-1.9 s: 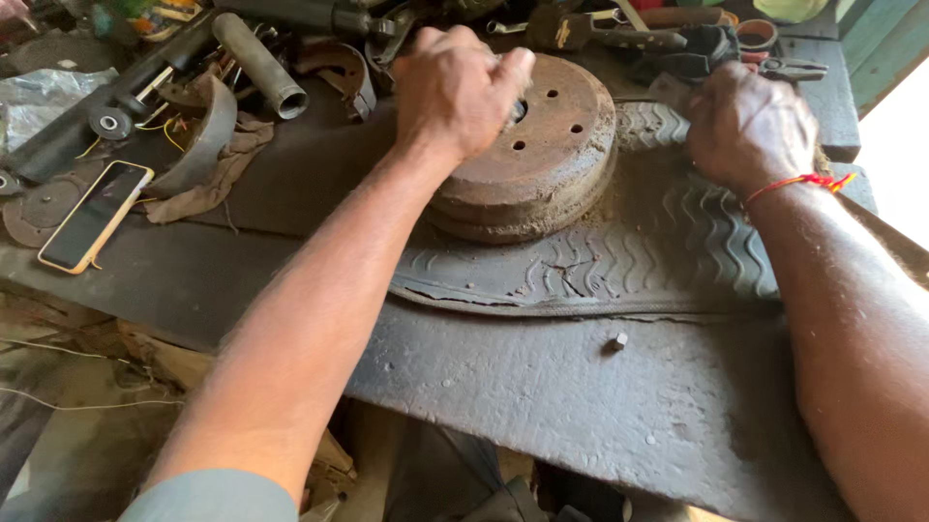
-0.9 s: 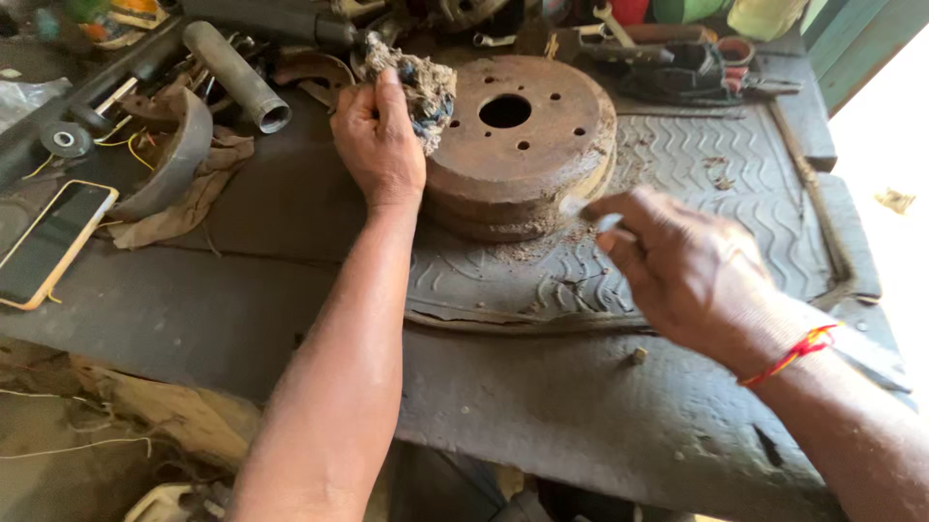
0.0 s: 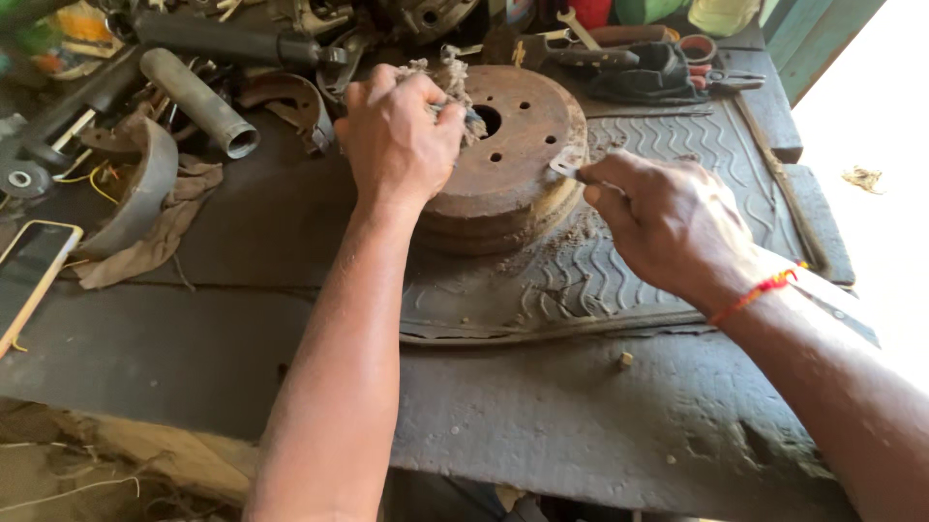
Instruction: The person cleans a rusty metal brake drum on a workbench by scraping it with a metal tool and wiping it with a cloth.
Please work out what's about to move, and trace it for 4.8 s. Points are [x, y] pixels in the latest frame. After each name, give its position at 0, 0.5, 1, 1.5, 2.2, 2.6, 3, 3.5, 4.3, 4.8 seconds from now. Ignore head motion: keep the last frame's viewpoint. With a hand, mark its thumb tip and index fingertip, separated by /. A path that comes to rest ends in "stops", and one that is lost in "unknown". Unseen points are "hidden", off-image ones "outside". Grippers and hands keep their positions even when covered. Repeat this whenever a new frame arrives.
wad of dirty cotton rag: [443, 90] [266, 192] stops
long flat metal scraper blade: [704, 239] [700, 237] [670, 195] [675, 192] [671, 221] [669, 184] [663, 190] [653, 185] [647, 171] [649, 166]
small thin rusty metal piece: hidden [413, 154] [413, 139] [439, 148] hidden hidden hidden hidden hidden hidden
left hand: [453, 109]/[434, 111] [349, 105]/[321, 90] [447, 139]/[433, 130] [432, 133]/[422, 141] [324, 84]/[316, 62] [410, 109]/[401, 105] [401, 101]/[392, 98] [411, 107]/[402, 106] [414, 106]/[407, 106] [424, 112]/[414, 114]
right hand: [587, 189]/[582, 172] [585, 196]/[573, 182] [579, 174]/[572, 169] [572, 169]/[564, 163] [571, 210]/[560, 191] [564, 168]/[560, 155] [571, 185]/[571, 173] [570, 183]/[565, 178] [548, 163]/[546, 163] [571, 156]/[559, 142]

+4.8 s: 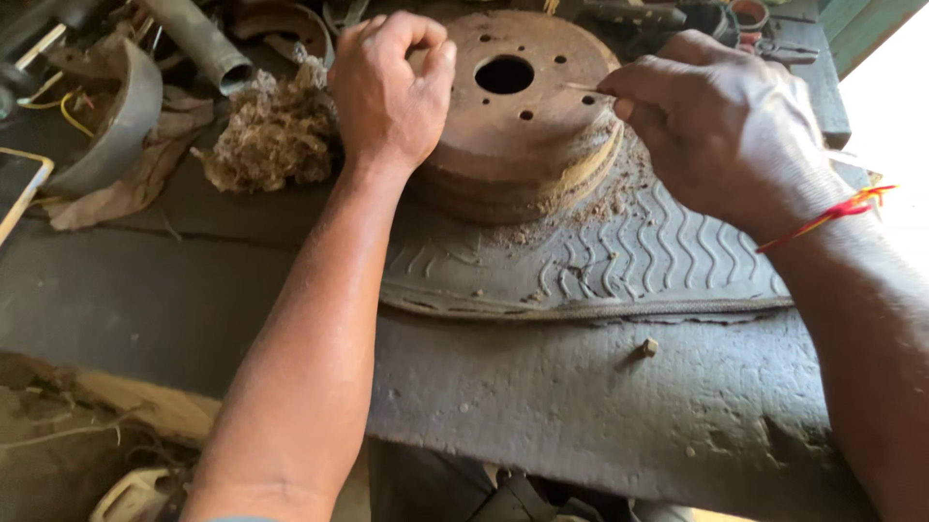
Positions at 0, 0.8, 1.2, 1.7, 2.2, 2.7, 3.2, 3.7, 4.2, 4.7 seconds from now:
long flat metal scraper blade: [718, 128] [692, 115] [716, 132] [732, 146] [702, 129] [709, 102] [703, 104] [701, 105] [682, 124] [719, 134]
right hand: [626, 109]/[611, 91] [579, 104]/[572, 96] [616, 91]/[606, 105] [627, 132]/[626, 127] [609, 117]/[607, 102] [623, 99]/[621, 84] [617, 96]/[614, 89] [622, 99]/[614, 91] [573, 121]/[580, 118] [625, 110]/[610, 87]

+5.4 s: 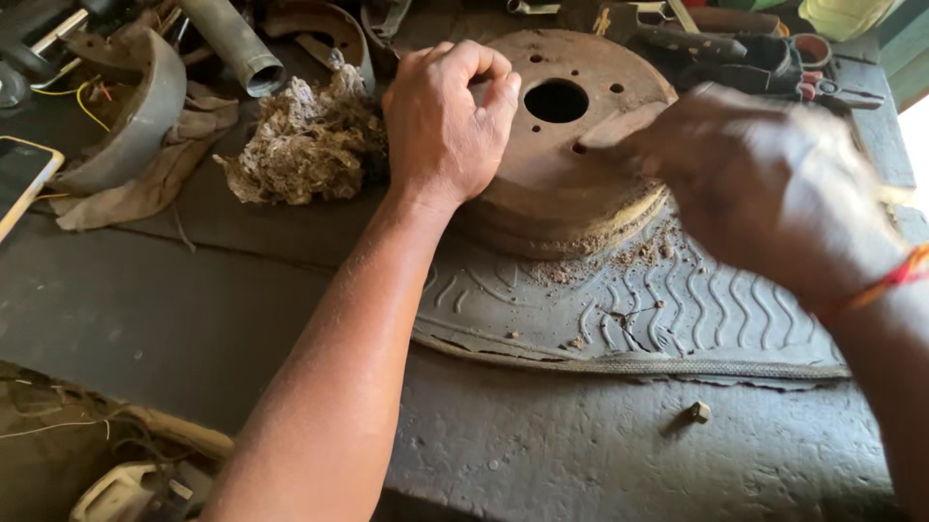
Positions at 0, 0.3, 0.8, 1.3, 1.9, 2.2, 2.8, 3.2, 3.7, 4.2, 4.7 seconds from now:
long flat metal scraper blade: [748, 171] [755, 175] [754, 165] [746, 152] [735, 156] [747, 144] [769, 137] [785, 166] [762, 172] [745, 184] [757, 160]
right hand: [674, 157]/[651, 157] [670, 169]/[655, 161] [661, 138]/[640, 150] [659, 137]/[632, 140] [644, 132]/[624, 142] [655, 109]/[633, 117] [686, 111]/[664, 116] [693, 139]/[670, 138] [668, 161]/[652, 150] [666, 182]/[633, 168] [652, 149]/[617, 149]

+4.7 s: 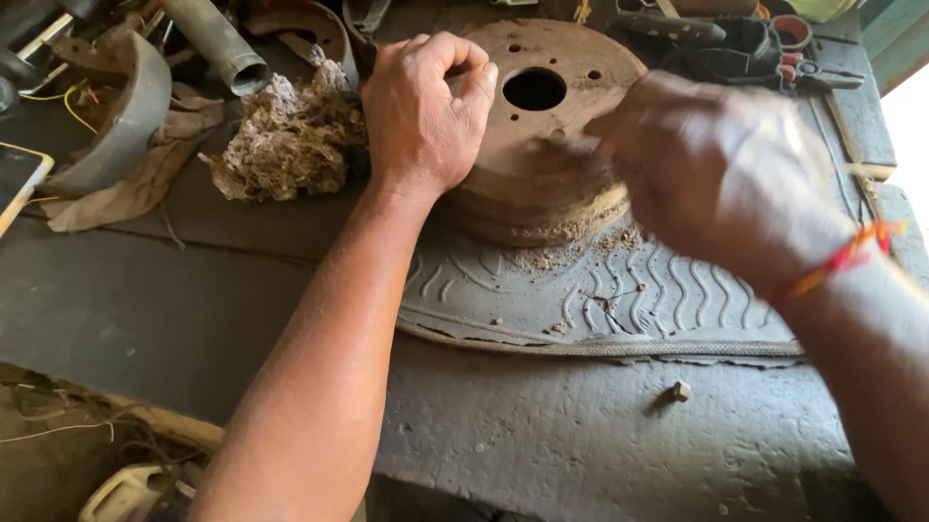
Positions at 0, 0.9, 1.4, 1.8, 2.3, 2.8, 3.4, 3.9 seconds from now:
long flat metal scraper blade: [726, 148] [688, 75] [762, 104] [805, 86] [811, 52] [772, 56] [768, 41] [742, 30]
left hand: [489, 66]/[476, 69] [546, 53]/[545, 88] [603, 99]/[587, 123] [496, 45]/[491, 60] [481, 62]/[475, 64] [484, 60]/[476, 65] [485, 60]/[476, 64] [476, 60]/[468, 67]
right hand: [624, 141]/[592, 142] [643, 124]/[682, 97] [728, 53]/[716, 61] [731, 78]/[727, 80] [727, 64]/[707, 63] [692, 69]/[678, 64] [713, 44]/[702, 59] [689, 39]/[687, 48]

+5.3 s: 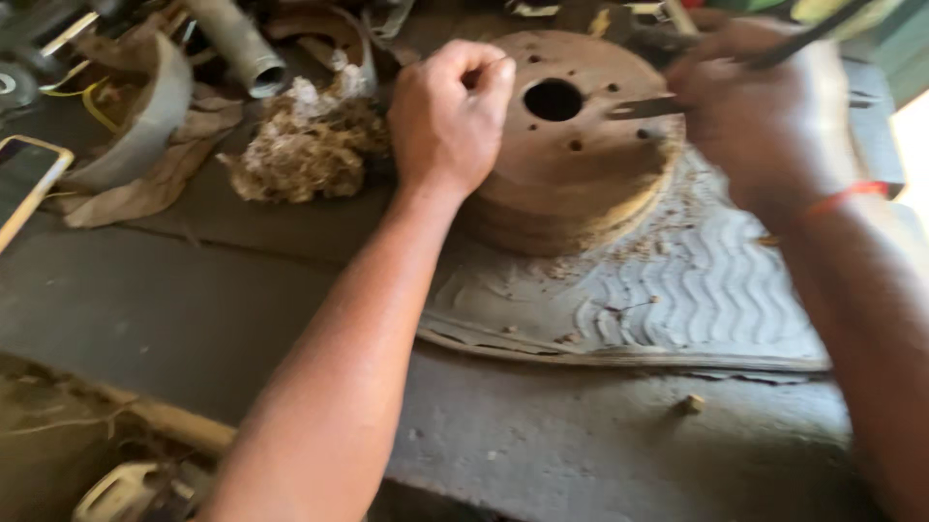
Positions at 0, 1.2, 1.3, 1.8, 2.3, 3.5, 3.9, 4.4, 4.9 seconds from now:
long flat metal scraper blade: [762, 61] [774, 54] [740, 68] [782, 60] [732, 73] [838, 140] [817, 287] [813, 208] [787, 212]
right hand: [693, 69]/[682, 78] [711, 56]/[711, 57] [671, 68]/[664, 75] [731, 65]/[720, 47] [659, 80]/[652, 91] [726, 128]/[719, 108] [671, 198]/[676, 186] [664, 179]/[660, 161] [642, 165]/[640, 147]

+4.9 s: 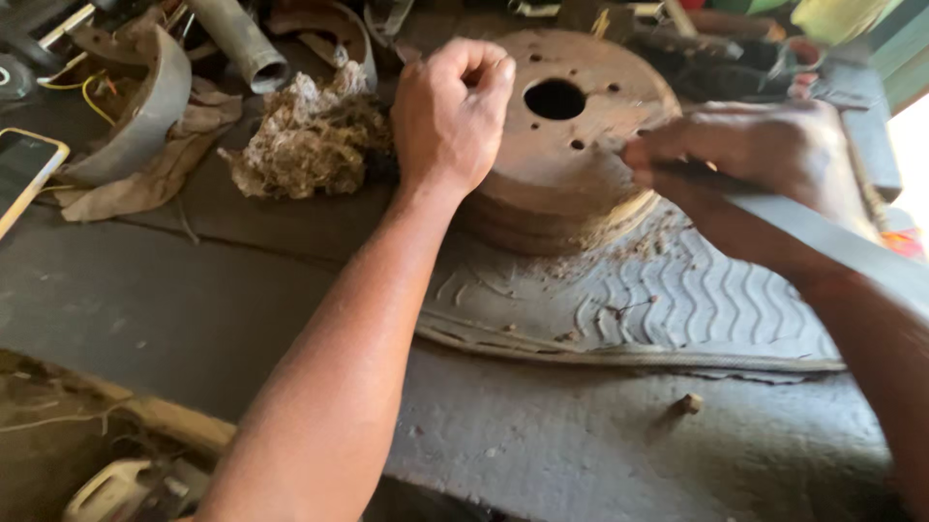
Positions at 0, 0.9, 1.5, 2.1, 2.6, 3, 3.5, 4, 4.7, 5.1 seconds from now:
long flat metal scraper blade: [784, 218] [754, 211] [739, 222] [779, 226] [749, 202] [736, 217] [796, 223] [801, 205] [739, 225] [893, 105]
right hand: [641, 171]/[638, 153] [619, 170]/[620, 156] [603, 172]/[602, 148] [660, 188]/[658, 159] [615, 161]/[619, 135] [601, 173]/[601, 156] [658, 179]/[665, 162] [655, 139]/[661, 121] [612, 157]/[608, 140] [794, 134]/[800, 102]

